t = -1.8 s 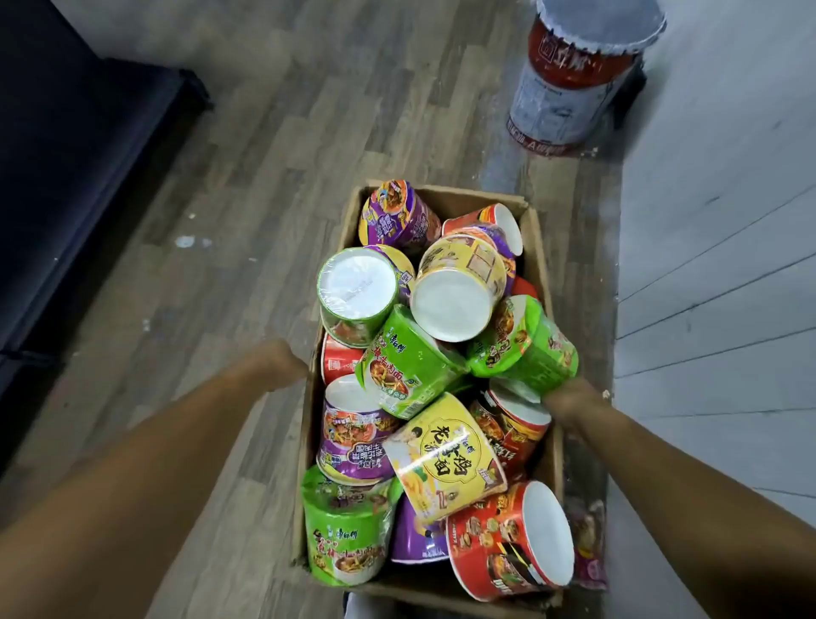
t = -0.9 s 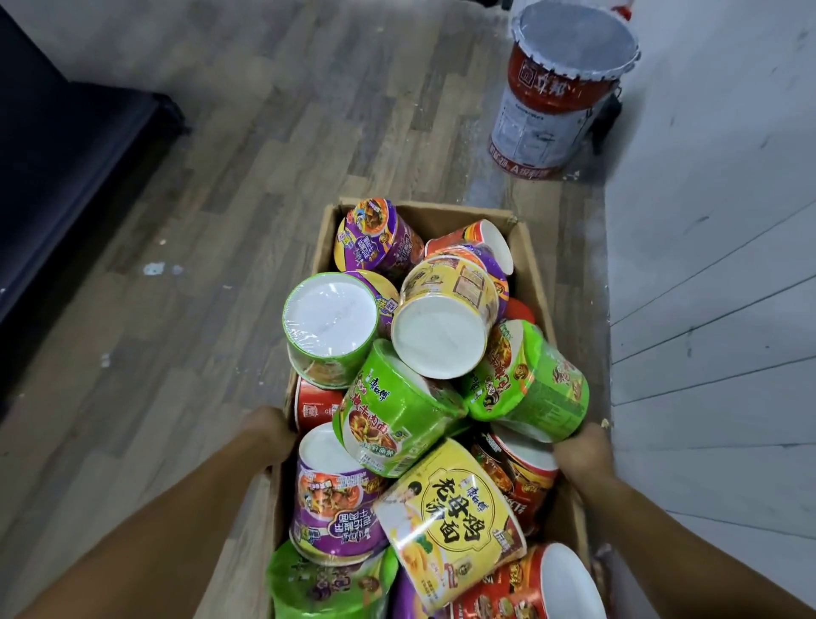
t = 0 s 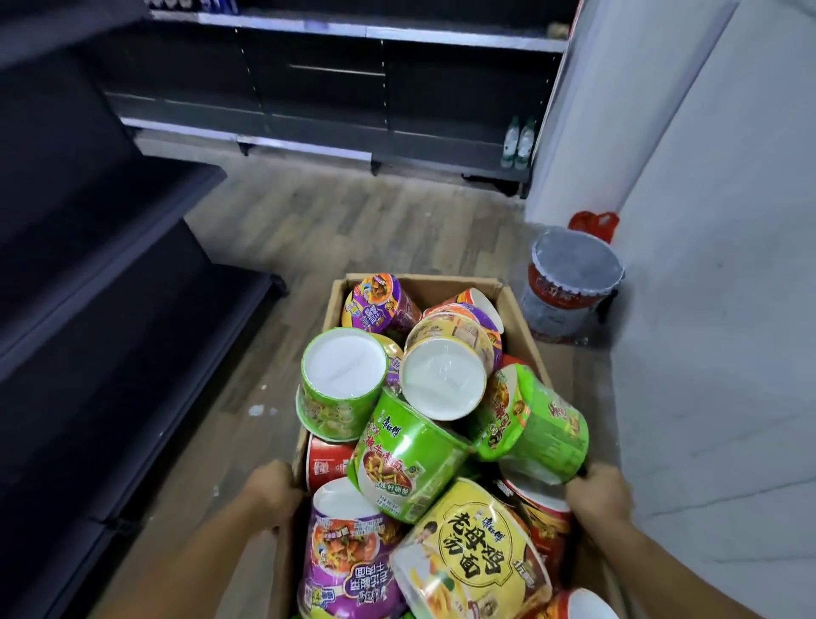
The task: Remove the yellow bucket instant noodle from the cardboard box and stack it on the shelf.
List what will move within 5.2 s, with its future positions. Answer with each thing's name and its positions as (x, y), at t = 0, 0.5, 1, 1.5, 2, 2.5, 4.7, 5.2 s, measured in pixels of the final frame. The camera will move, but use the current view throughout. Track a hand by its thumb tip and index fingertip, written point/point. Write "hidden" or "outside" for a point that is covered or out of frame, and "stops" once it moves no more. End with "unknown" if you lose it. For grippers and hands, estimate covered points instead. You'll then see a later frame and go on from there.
cardboard box of noodle buckets: (436, 470) (410, 275) (370, 175) (356, 130) (322, 109) (295, 133) (311, 186) (311, 186)
left hand: (304, 493)/(291, 502) (294, 270)/(288, 278) (283, 149)/(282, 155) (289, 106)/(288, 112) (266, 88)/(267, 94) (252, 130)/(250, 136) unknown
right hand: (569, 481)/(570, 480) (528, 248)/(529, 249) (454, 135)/(456, 140) (414, 77)/(414, 81) (366, 48)/(366, 55) (325, 62)/(325, 65) (303, 84)/(305, 86) (265, 88)/(269, 90)

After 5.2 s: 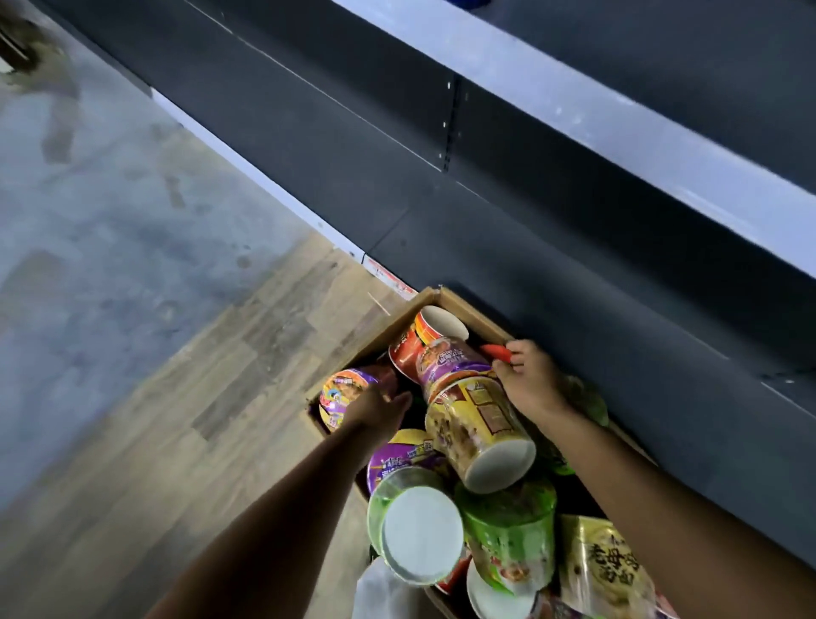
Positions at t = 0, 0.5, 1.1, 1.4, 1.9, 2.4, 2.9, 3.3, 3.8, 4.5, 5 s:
yellow instant noodle bucket: (479, 434) (479, 441) (628, 439) hidden hidden hidden hidden hidden hidden hidden hidden
left hand: (407, 388)/(397, 391) (469, 405)/(458, 419) (697, 381)/(566, 409) unknown
right hand: (495, 360)/(502, 347) (480, 389)/(519, 395) (782, 436)/(712, 450) unknown

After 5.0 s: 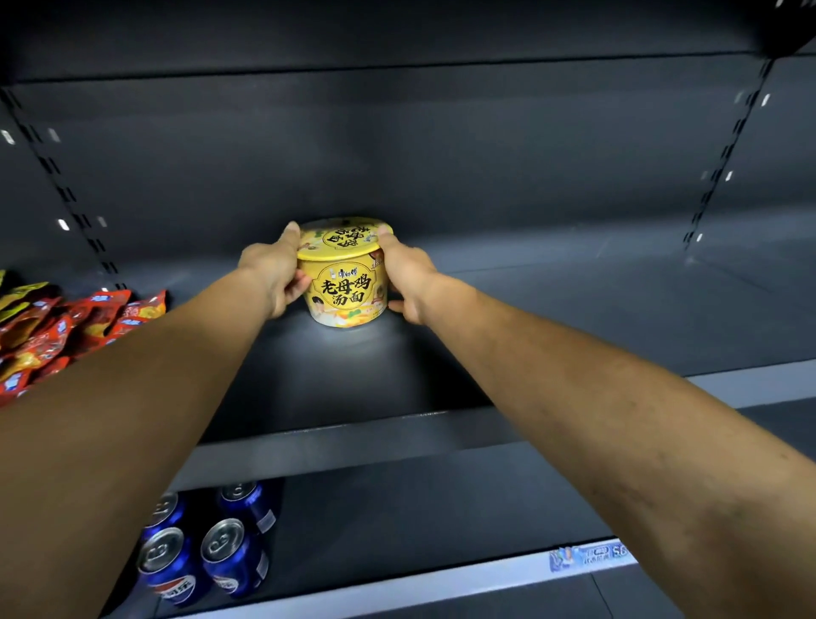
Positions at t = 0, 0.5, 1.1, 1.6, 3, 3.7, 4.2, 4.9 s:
left hand: (297, 220)/(304, 249) (301, 235)/(299, 252) (327, 273)/(331, 278) (517, 346)/(525, 369) outside outside outside outside/(806, 495)
right hand: (384, 231)/(379, 256) (381, 244)/(375, 263) (419, 287)/(417, 297) (522, 335)/(516, 370) outside outside outside outside

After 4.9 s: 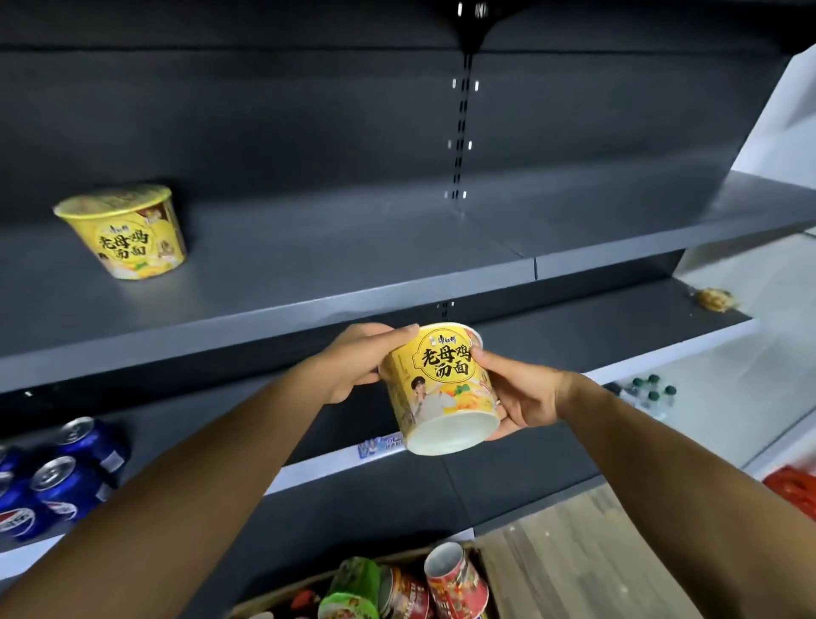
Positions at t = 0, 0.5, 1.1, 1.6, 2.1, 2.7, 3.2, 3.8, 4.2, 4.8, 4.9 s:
yellow instant noodle bucket: (440, 388) (414, 313) (366, 275) (268, 249) (179, 263) (130, 277) (113, 277) stops
left hand: (418, 328)/(416, 346) (383, 247)/(383, 276) (327, 206)/(346, 235) (222, 188)/(255, 215) (115, 207)/(147, 224) (49, 222)/(95, 236) (55, 249)/(54, 237) (44, 247)/(51, 236) (39, 251)/(38, 240) outside/(49, 262) (7, 242)/(52, 267)
right hand: (471, 356)/(449, 392) (448, 280)/(424, 319) (403, 238)/(392, 278) (301, 231)/(302, 251) (190, 246)/(205, 243) (131, 268)/(139, 243) (120, 285)/(117, 242) (126, 287)/(113, 240) (126, 291)/(109, 251) (156, 285)/(168, 261) (163, 287)/(172, 263)

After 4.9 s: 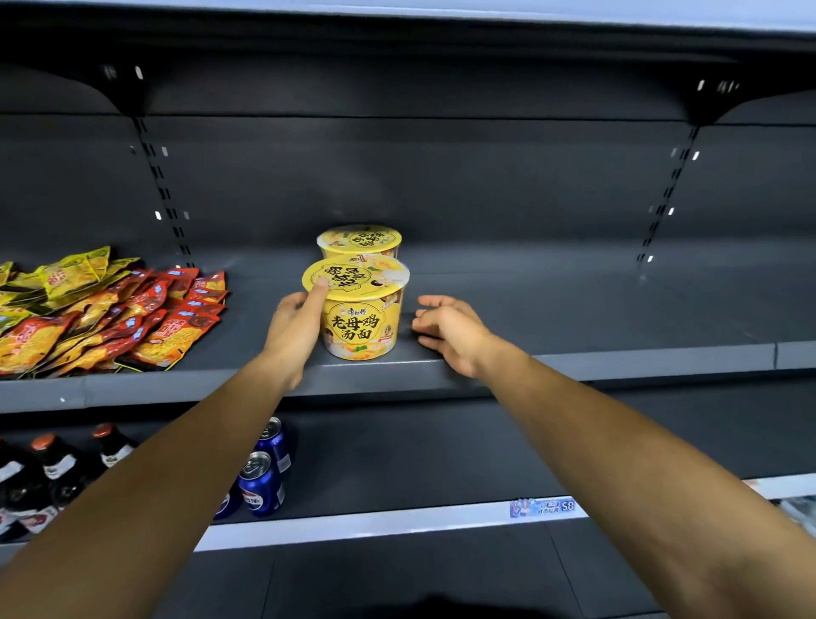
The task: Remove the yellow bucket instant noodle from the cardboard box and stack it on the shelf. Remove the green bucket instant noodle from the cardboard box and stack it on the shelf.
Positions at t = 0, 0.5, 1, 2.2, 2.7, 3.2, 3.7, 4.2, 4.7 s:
left hand: (321, 274)/(334, 295) (328, 280)/(324, 296) (318, 260)/(327, 256) (360, 352)/(368, 353) (462, 487)/(473, 495) outside outside outside outside
right hand: (415, 325)/(414, 302) (403, 343)/(414, 304) (412, 309)/(422, 290) (444, 386)/(433, 385) (488, 511)/(480, 516) outside outside outside outside

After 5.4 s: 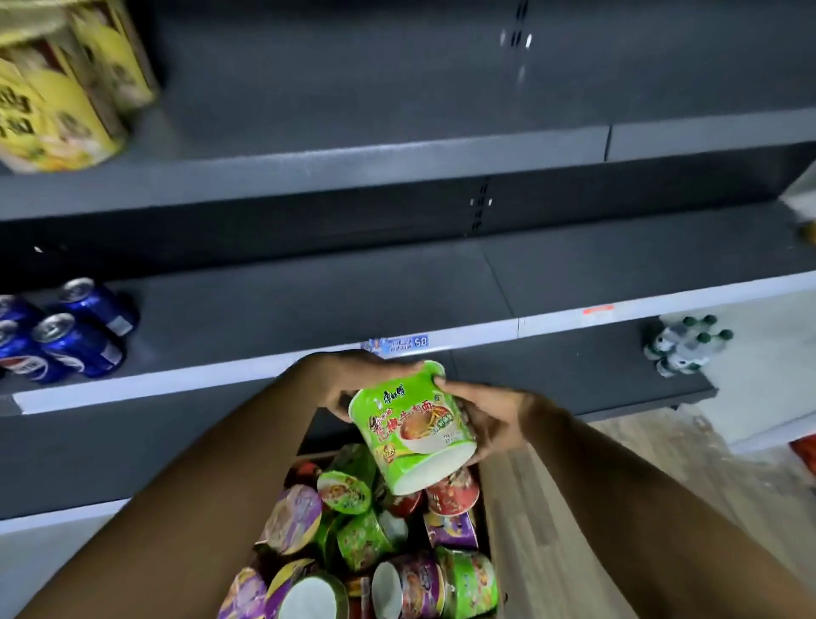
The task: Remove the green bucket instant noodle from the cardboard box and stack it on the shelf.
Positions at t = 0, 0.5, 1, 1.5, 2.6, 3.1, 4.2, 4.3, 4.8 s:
green instant noodle bucket: (414, 428) (405, 273) outside (343, 23) (323, 16) (308, 17) (246, 19) (238, 18) (244, 26)
left hand: (425, 362)/(407, 385) (410, 228)/(416, 222) outside (330, 59)/(314, 25) (330, 78)/(304, 36) (316, 77)/(295, 40) (263, 82)/(232, 36) (251, 80)/(214, 28) (255, 88)/(211, 44)
right hand: (429, 393)/(424, 417) (460, 232)/(427, 263) outside (373, 18)/(375, 13) (341, 35)/(339, 5) (326, 33)/(323, 4) (268, 67)/(271, 15) (258, 66)/(264, 17) (273, 74)/(269, 29)

